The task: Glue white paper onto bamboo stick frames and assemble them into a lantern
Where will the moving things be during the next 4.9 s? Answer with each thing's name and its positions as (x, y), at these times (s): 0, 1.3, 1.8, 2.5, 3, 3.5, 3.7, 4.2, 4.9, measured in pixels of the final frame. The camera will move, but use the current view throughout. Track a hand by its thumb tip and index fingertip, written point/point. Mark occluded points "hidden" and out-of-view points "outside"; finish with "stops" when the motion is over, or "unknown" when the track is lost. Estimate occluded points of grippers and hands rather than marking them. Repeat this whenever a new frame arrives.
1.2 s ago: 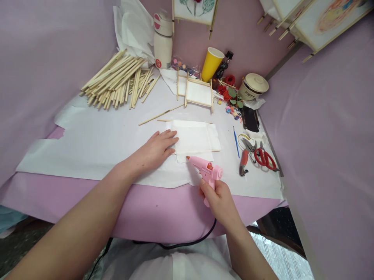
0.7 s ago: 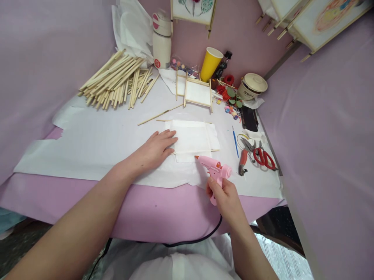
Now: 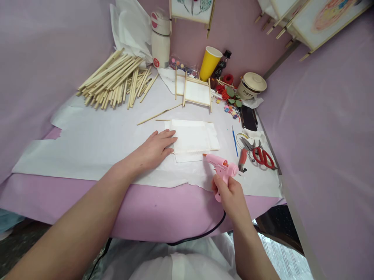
pink hot glue gun: (223, 170) (229, 167) (234, 167) (115, 130) (111, 134) (112, 131) stops
bamboo stick frame with overhanging white paper: (191, 138) (191, 138) (191, 138) (191, 138) (191, 138) (191, 137) (195, 137) (198, 144) (199, 145)
left hand: (172, 148)/(177, 139) (172, 148)/(178, 140) (205, 180)/(203, 172) (113, 152)/(112, 151) (113, 151)/(101, 141) (163, 152)/(164, 154) (164, 151)/(166, 155) (167, 158)/(168, 162) (168, 161)/(169, 164)
right hand: (214, 175)/(214, 189) (221, 172)/(214, 175) (231, 176)/(216, 168) (205, 192)/(200, 183) (207, 189)/(203, 181) (201, 189)/(199, 177) (196, 183)/(194, 168) (196, 177)/(195, 164) (195, 176)/(195, 160)

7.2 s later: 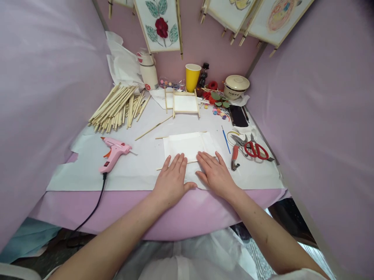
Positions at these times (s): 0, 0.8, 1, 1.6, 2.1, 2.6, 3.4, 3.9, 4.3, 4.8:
left hand: (197, 182)/(187, 158) (198, 182)/(193, 160) (200, 185)/(195, 160) (192, 184)/(187, 161) (190, 184)/(183, 159) (195, 189)/(187, 162) (189, 181)/(179, 158) (195, 179)/(187, 158) (195, 183)/(186, 158) (213, 196)/(208, 166)
right hand: (198, 170)/(196, 156) (200, 167)/(195, 157) (196, 167)/(191, 158) (206, 167)/(202, 158) (204, 170)/(200, 157) (198, 174)/(194, 162) (203, 166)/(203, 155) (190, 171)/(188, 158) (195, 167)/(190, 160) (207, 148)/(202, 144)

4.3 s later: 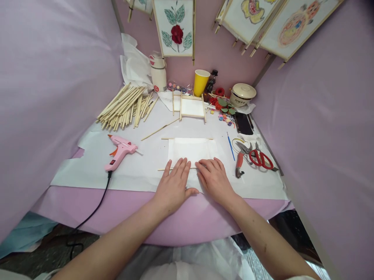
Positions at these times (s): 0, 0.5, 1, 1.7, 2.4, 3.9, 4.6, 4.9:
pink hot glue gun: (122, 148) (122, 148) (122, 148) (122, 148) (120, 150) (204, 183) stops
left hand: (199, 188)/(192, 162) (218, 203)/(213, 172) (169, 161)/(171, 150) (178, 167)/(181, 163) (116, 166)/(111, 163) (186, 159)/(188, 151) stops
right hand: (200, 172)/(196, 164) (213, 154)/(208, 149) (201, 159)/(202, 147) (207, 159)/(203, 147) (190, 177)/(187, 164) (198, 192)/(195, 196) (196, 193)/(196, 203) (196, 194)/(197, 204)

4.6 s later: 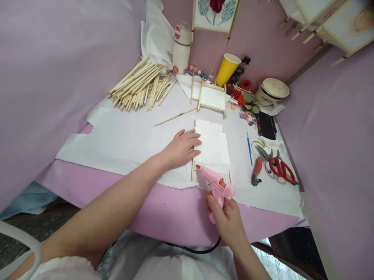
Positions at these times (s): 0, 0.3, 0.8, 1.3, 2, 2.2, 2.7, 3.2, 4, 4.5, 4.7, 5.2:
pink hot glue gun: (217, 186) (217, 185) (217, 188) (218, 191) (227, 191) (232, 193) (238, 193) (247, 196) (250, 190) (250, 190) (250, 192) (250, 197)
right hand: (209, 195)/(206, 203) (209, 195)/(207, 205) (209, 197)/(207, 207) (210, 200)/(206, 206) (219, 199)/(219, 217) (222, 200)/(223, 218) (227, 199)/(229, 219) (236, 201)/(235, 221) (239, 195)/(235, 211) (239, 194)/(239, 215) (239, 197)/(238, 218) (238, 200)/(239, 223)

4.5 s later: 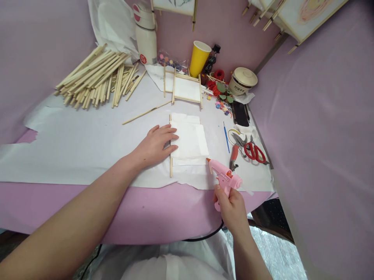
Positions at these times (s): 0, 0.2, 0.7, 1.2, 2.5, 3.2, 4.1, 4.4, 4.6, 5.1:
pink hot glue gun: (225, 178) (225, 180) (226, 184) (230, 186) (211, 181) (218, 178) (218, 173) (214, 175) (207, 176) (214, 175)
right hand: (216, 184)/(217, 203) (216, 186)/(217, 206) (216, 190)/(218, 210) (218, 194)/(217, 209) (203, 189)/(205, 205) (209, 185)/(211, 203) (212, 182)/(202, 181) (205, 184)/(198, 183) (199, 186)/(195, 185) (204, 184)/(199, 180)

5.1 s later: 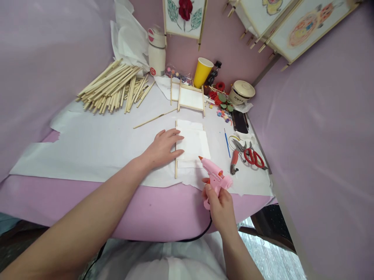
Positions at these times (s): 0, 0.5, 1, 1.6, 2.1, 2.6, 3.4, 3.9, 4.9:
pink hot glue gun: (216, 177) (221, 172) (128, 132) (112, 137) stops
bamboo stick frame with overhanging white paper: (192, 145) (192, 145) (192, 145) (192, 145) (194, 146) (193, 153) (197, 159) (208, 157) (195, 153)
left hand: (183, 149)/(184, 139) (218, 207)/(214, 204) (124, 159)/(126, 159) (148, 154)/(145, 148) (175, 140)/(176, 133) (174, 147)/(175, 134) (189, 194)/(176, 191) (204, 188)/(185, 184) (192, 192)/(176, 187)
right hand: (208, 184)/(203, 181) (217, 181)/(205, 170) (208, 189)/(201, 173) (211, 189)/(206, 179) (200, 195)/(194, 190) (204, 199)/(197, 194) (201, 213)/(194, 211) (200, 194)/(195, 180) (201, 188)/(194, 175)

